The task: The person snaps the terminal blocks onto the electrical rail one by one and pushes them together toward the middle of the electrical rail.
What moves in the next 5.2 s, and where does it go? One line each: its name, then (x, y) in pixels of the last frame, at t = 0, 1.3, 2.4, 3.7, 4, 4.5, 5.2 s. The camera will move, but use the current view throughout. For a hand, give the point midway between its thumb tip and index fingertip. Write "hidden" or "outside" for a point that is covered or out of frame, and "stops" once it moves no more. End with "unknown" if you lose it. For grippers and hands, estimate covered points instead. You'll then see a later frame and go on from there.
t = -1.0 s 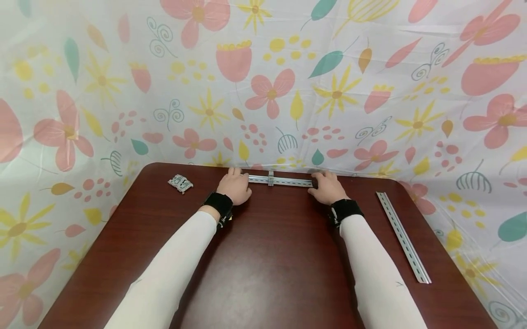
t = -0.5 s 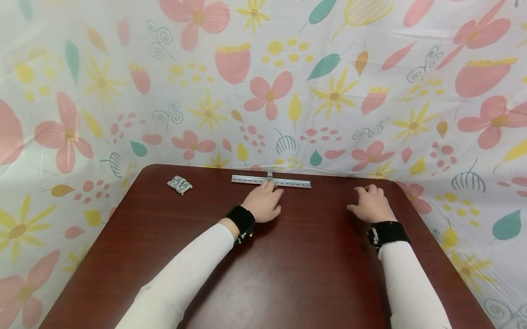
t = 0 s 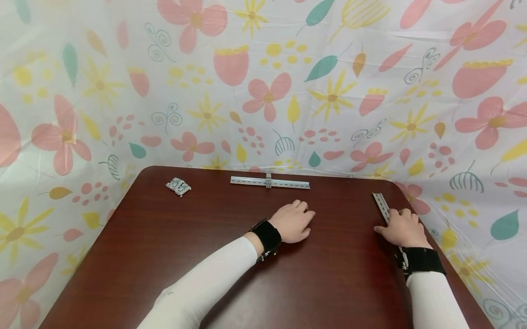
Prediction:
slotted metal electrical rail: (399, 236) (396, 236) (355, 233) (313, 234) (295, 229) (274, 228) (274, 231)
left hand: (319, 221) (321, 225) (318, 221) (291, 222) (275, 223) (255, 227) (251, 232)
right hand: (393, 220) (410, 244) (366, 238) (324, 240) (311, 234) (291, 231) (293, 233)

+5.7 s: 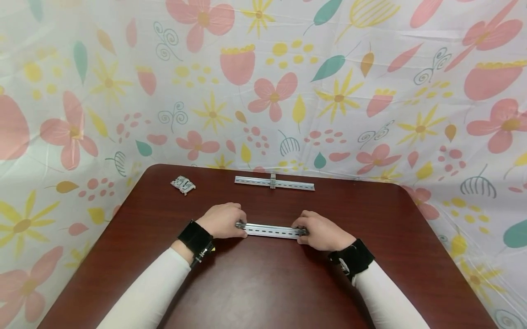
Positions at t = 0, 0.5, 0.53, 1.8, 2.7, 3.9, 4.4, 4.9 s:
gray terminal block: (188, 187) hidden hidden (188, 189) (214, 190) (265, 218) (273, 228) (275, 232)
left hand: (253, 232) (221, 195) (218, 193) (191, 193) (219, 193) (268, 219) (277, 228) (279, 229)

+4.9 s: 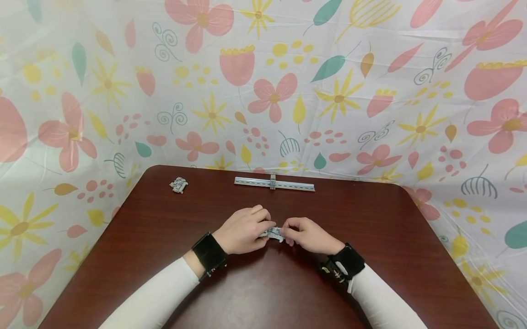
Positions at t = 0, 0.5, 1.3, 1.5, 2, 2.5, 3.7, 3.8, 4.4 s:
gray terminal block: (275, 233) (275, 226) (276, 216) (277, 211) (278, 212) (279, 215) (266, 223) stops
left hand: (279, 230) (278, 224) (279, 220) (281, 219) (282, 221) (283, 225) (261, 233) stops
right hand: (291, 235) (290, 229) (290, 221) (291, 219) (290, 219) (290, 222) (278, 220) (278, 220) (276, 223)

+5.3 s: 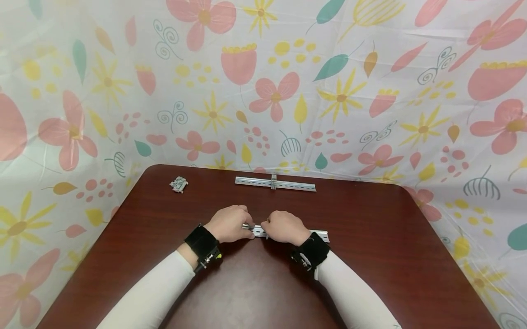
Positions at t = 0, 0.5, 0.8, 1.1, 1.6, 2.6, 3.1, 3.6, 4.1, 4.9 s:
left hand: (262, 234) (262, 234) (261, 234) (262, 234) (249, 212) (196, 185) (187, 192) stops

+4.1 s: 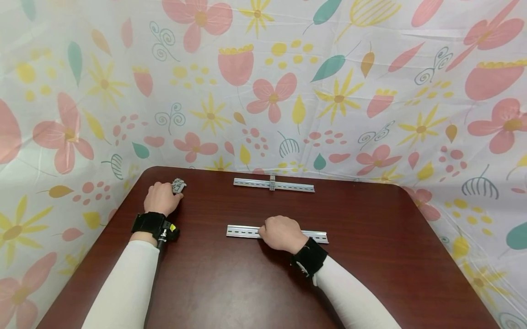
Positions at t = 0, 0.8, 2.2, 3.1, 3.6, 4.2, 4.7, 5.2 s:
gray terminal block: (178, 186) (177, 187) (203, 185) (243, 199) (256, 209) (260, 214) (262, 212) (264, 209)
left hand: (184, 196) (184, 197) (207, 192) (246, 203) (260, 211) (263, 215) stops
right hand: (274, 235) (274, 235) (275, 233) (277, 217) (276, 209) (275, 212) (277, 211) (279, 208)

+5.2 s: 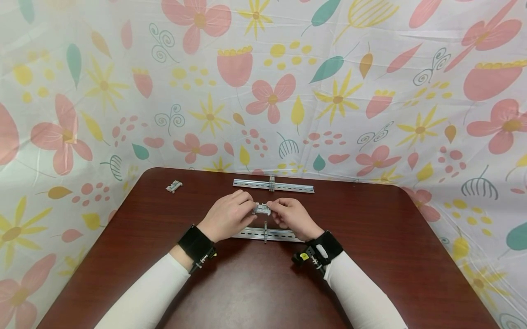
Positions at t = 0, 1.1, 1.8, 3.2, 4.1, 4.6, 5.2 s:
gray terminal block: (263, 209) (262, 198) (267, 201) (273, 226) (272, 233) stops
left hand: (264, 212) (266, 203) (269, 211) (262, 235) stops
right hand: (278, 209) (275, 201) (279, 204) (287, 222) (283, 229) (282, 232) (280, 234)

